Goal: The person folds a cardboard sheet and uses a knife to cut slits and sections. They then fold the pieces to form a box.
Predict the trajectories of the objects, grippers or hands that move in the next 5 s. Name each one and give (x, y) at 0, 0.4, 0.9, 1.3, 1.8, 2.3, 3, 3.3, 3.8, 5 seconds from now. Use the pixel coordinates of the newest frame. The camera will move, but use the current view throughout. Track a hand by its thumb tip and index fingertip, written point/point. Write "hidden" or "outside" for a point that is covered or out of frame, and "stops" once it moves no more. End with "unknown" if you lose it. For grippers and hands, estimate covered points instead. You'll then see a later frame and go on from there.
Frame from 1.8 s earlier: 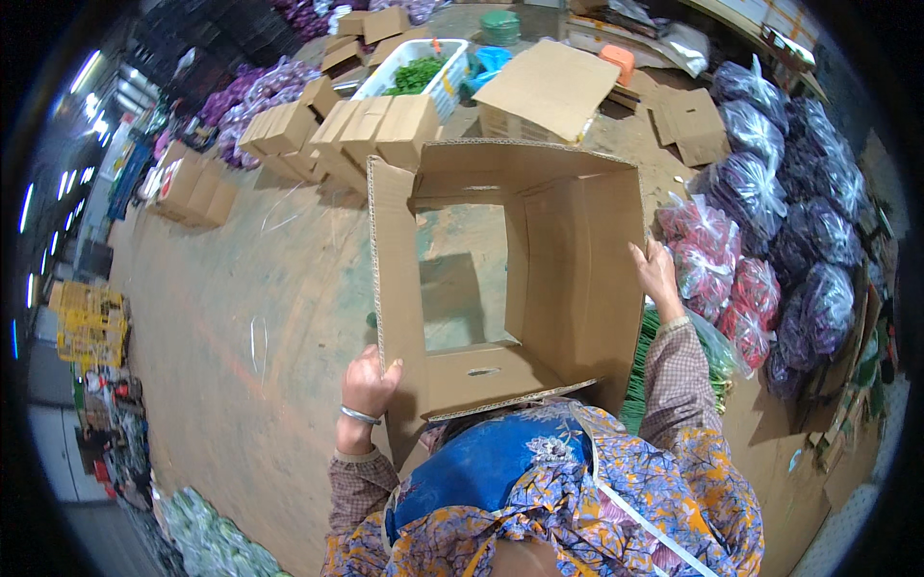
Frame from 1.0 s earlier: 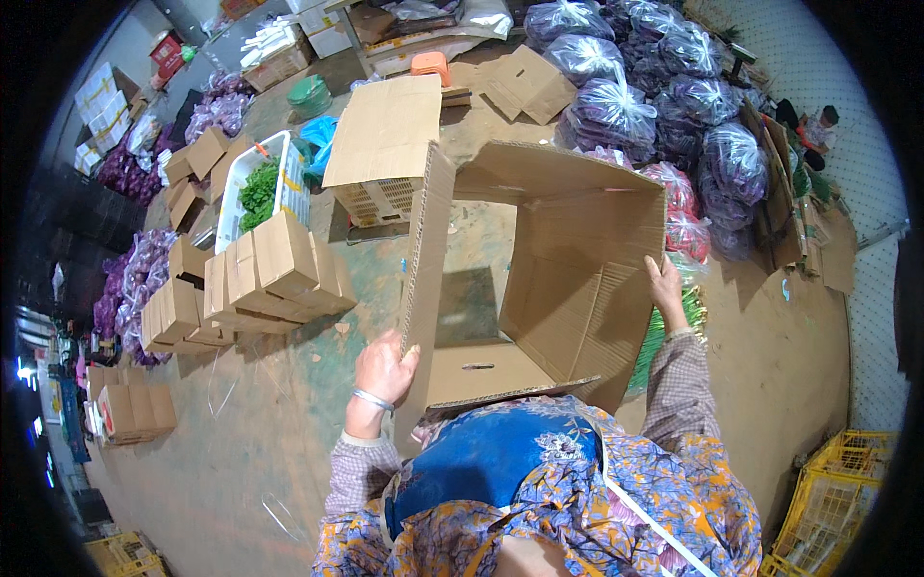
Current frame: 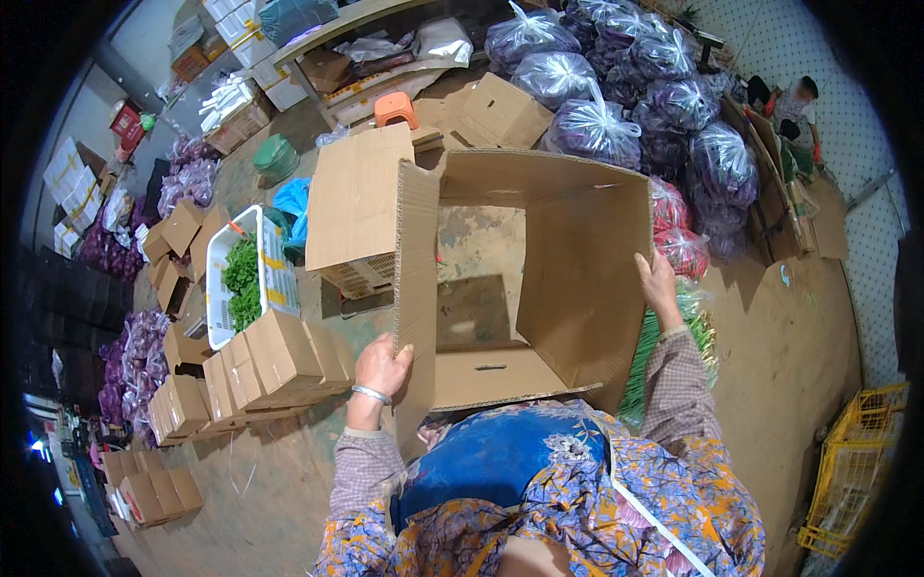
large cardboard box with green stripe: (520, 288) (526, 263) (536, 256) (526, 215) (361, 154) (302, 136) (281, 120) (272, 115) stops
knife with yellow handle: hidden hidden hidden hidden hidden hidden (323, 54) (316, 59) (310, 108) (320, 117)
left hand: (410, 348)/(401, 342) (415, 308)/(406, 302) (421, 287)/(412, 281) (422, 252)/(410, 248) (254, 154)/(239, 162) (228, 153)/(220, 159) (247, 139)/(244, 142) (305, 158)/(293, 164) (295, 153)/(285, 157) (300, 151)/(291, 156)
right hand: (640, 256)/(646, 250) (641, 245)/(648, 238) (650, 268)/(659, 258) (633, 295)/(635, 288) (494, 128)/(491, 115) (370, 97)/(381, 83) (318, 85)/(315, 73) (312, 87)/(310, 76) (330, 103)/(322, 100) (343, 112)/(338, 112)

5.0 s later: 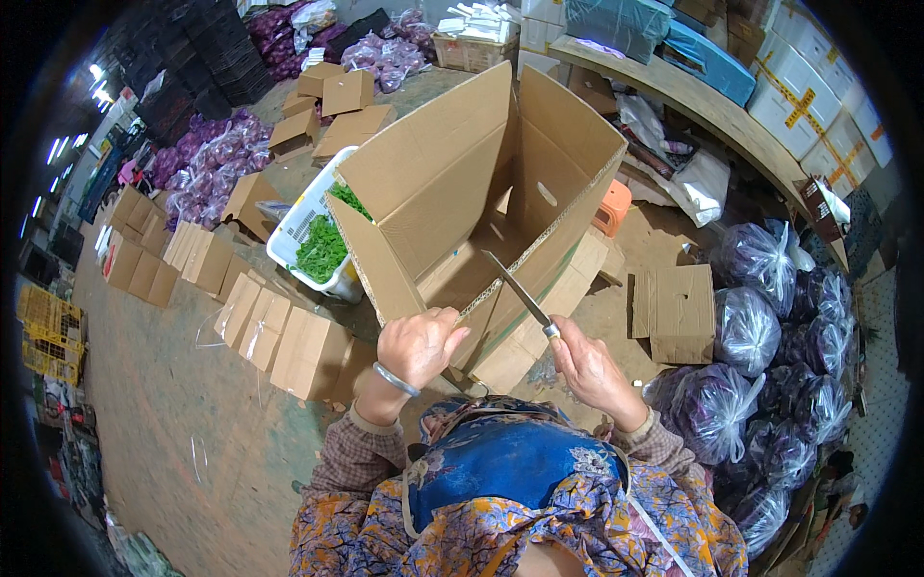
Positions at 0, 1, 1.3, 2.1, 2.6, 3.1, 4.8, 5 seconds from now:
large cardboard box with green stripe: (469, 224) (472, 217) (472, 218) (488, 220) (493, 220) (492, 232) (508, 213) (499, 220)
knife with yellow handle: (528, 303) (531, 306) (530, 307) (528, 306) (536, 303) (529, 318) (500, 312) (514, 336)
left hand: (464, 333)/(450, 323) (465, 334)/(452, 326) (465, 334)/(451, 326) (478, 319)/(463, 300) (482, 305)/(460, 301) (492, 309)/(471, 303) (463, 247)/(439, 242) (463, 251)/(437, 249)
right hand: (556, 342)/(553, 324) (557, 347)/(554, 325) (556, 347)/(552, 326) (559, 347)/(560, 328) (561, 341)/(565, 331) (545, 341)/(557, 339) (510, 331)/(507, 326) (530, 351)/(528, 347)

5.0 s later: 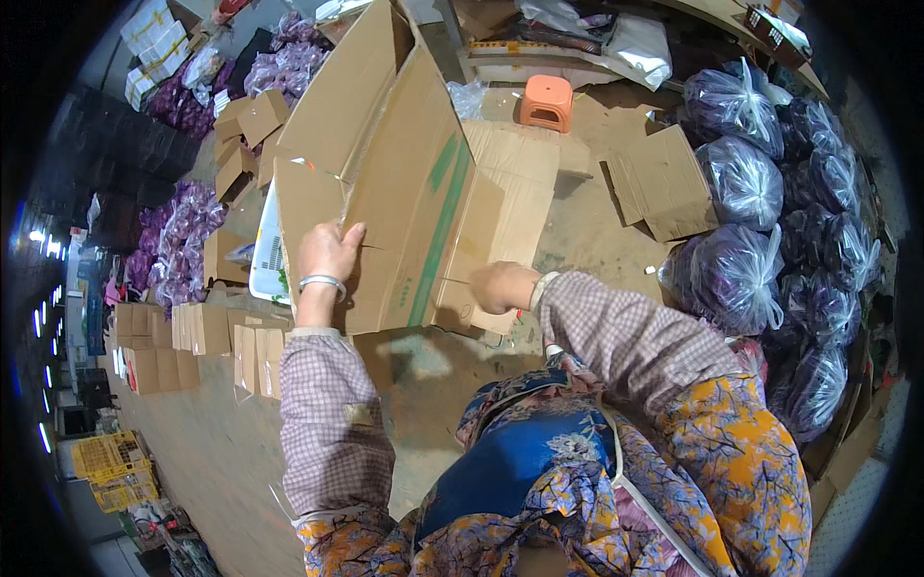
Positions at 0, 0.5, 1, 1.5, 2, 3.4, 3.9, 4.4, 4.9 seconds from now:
large cardboard box with green stripe: (387, 180) (378, 193) (380, 193) (380, 195) (382, 198) (381, 204) (409, 188) (467, 203) (520, 228)
knife with yellow handle: (462, 283) (454, 270) (458, 277) (448, 275) (450, 274) (440, 247) (485, 250) hidden hidden
left hand: (363, 228)/(343, 238) (371, 228)/(345, 242) (374, 235)/(346, 248) (374, 234)/(353, 241) (382, 237)/(363, 242) (379, 262)/(385, 253) (440, 334)/(428, 295) (462, 317)/(454, 306) (498, 343)/(494, 339)
right hand: (483, 292)/(484, 287) (468, 285)/(480, 275) (473, 287)/(480, 279) (460, 283)/(465, 277) (460, 285)/(470, 279) (462, 254)/(463, 248) (497, 269)/(503, 265) (505, 291)/(516, 287) (541, 324)/(551, 320)

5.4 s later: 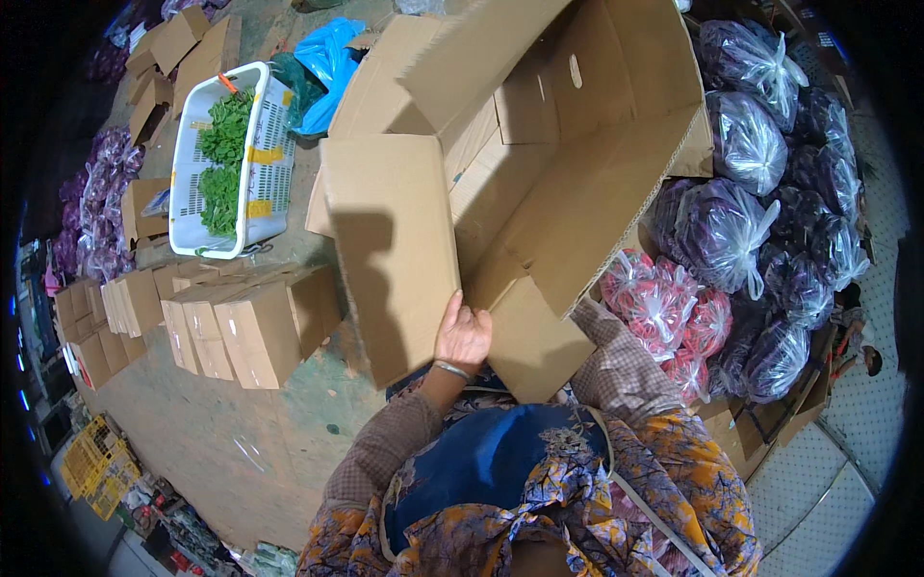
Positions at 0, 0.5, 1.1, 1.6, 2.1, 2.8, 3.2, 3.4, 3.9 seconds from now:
large cardboard box with green stripe: (520, 188) (506, 191) (498, 195) (367, 116) (420, 152) (347, 163) (362, 166) (372, 147) (437, 152)
knife with yellow handle: hidden hidden hidden (511, 210) (460, 232) (414, 202) (434, 209) (471, 209) (501, 215)
left hand: (481, 321)/(478, 320) (465, 320)/(464, 320) (450, 322)/(449, 312) (252, 214)/(256, 218) (404, 265)/(387, 258) (333, 236)/(326, 234) (333, 222)/(327, 219) (353, 216)/(341, 216) (363, 211)/(354, 208)
right hand: (548, 298)/(551, 296) (534, 282)/(534, 278) (516, 264)/(519, 259) (523, 226)/(535, 215) (462, 245)/(473, 237) (415, 228)/(423, 220) (449, 238)/(465, 239) (486, 236)/(498, 240) (498, 245)/(503, 240)

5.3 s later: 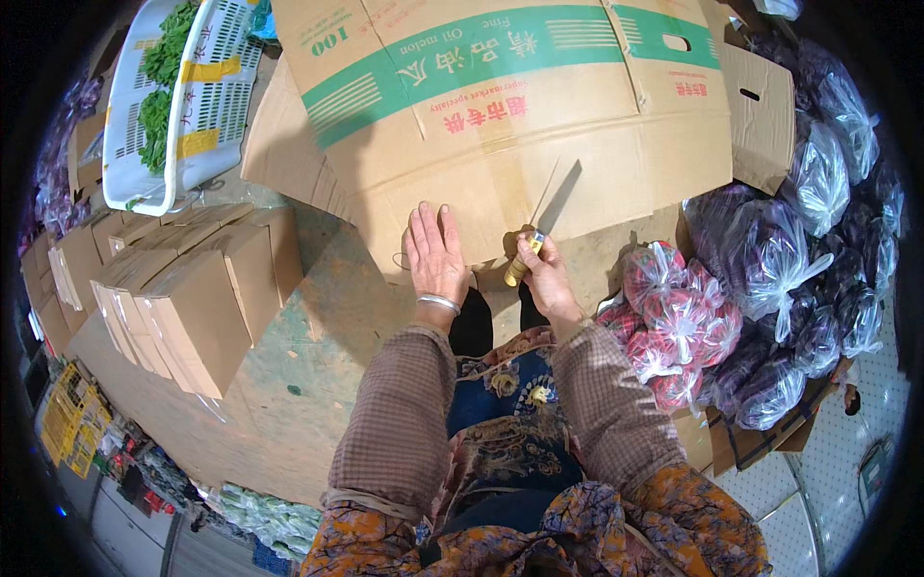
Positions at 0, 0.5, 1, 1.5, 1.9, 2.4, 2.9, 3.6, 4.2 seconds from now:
large cardboard box with green stripe: (498, 101) (506, 109) (516, 77) (500, 73) (494, 75) (488, 79) (495, 93) (566, 9) (555, 70)
knife with yellow handle: (546, 221) (608, 215) (610, 150) (518, 227) (507, 232) (497, 224) (471, 163) (459, 137) (453, 232)
left hand: (461, 258)/(445, 211) (486, 286)/(479, 208) (465, 247)/(442, 191) (431, 208)/(430, 205) (434, 207)/(434, 205) (435, 212)/(435, 205) (435, 202)/(438, 183) (360, 241)/(389, 195) (440, 334)/(447, 311)
right hand: (523, 240)/(521, 234) (585, 243)/(579, 233) (585, 199)/(576, 189) (523, 272)/(536, 252) (514, 279)/(530, 266) (499, 245)/(514, 238) (502, 228)/(506, 206) (475, 207)/(489, 178) (485, 272)/(482, 253)

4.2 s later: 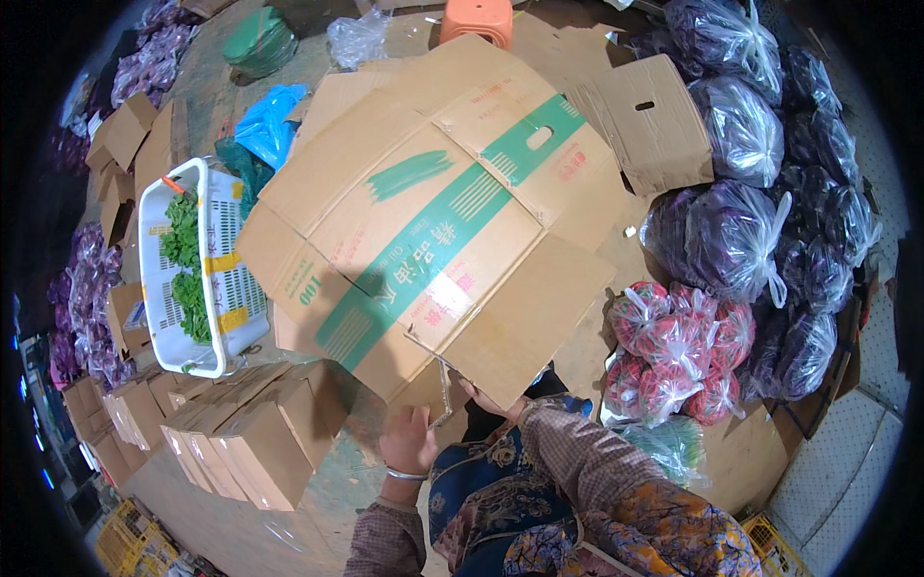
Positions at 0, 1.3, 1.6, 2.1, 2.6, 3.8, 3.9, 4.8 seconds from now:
large cardboard box with green stripe: (440, 224) (413, 261) (409, 270) hidden outside (364, 377) (367, 383) (372, 343)
knife with yellow handle: (433, 355) (448, 355) (497, 341) hidden hidden (254, 484) (255, 484) (265, 462)
left hand: (427, 426)/(426, 410) (422, 414)/(419, 399) (441, 472)/(433, 455) unknown
right hand: (465, 376)/(460, 364) (478, 384)/(485, 370) (539, 374)/(545, 347) unknown

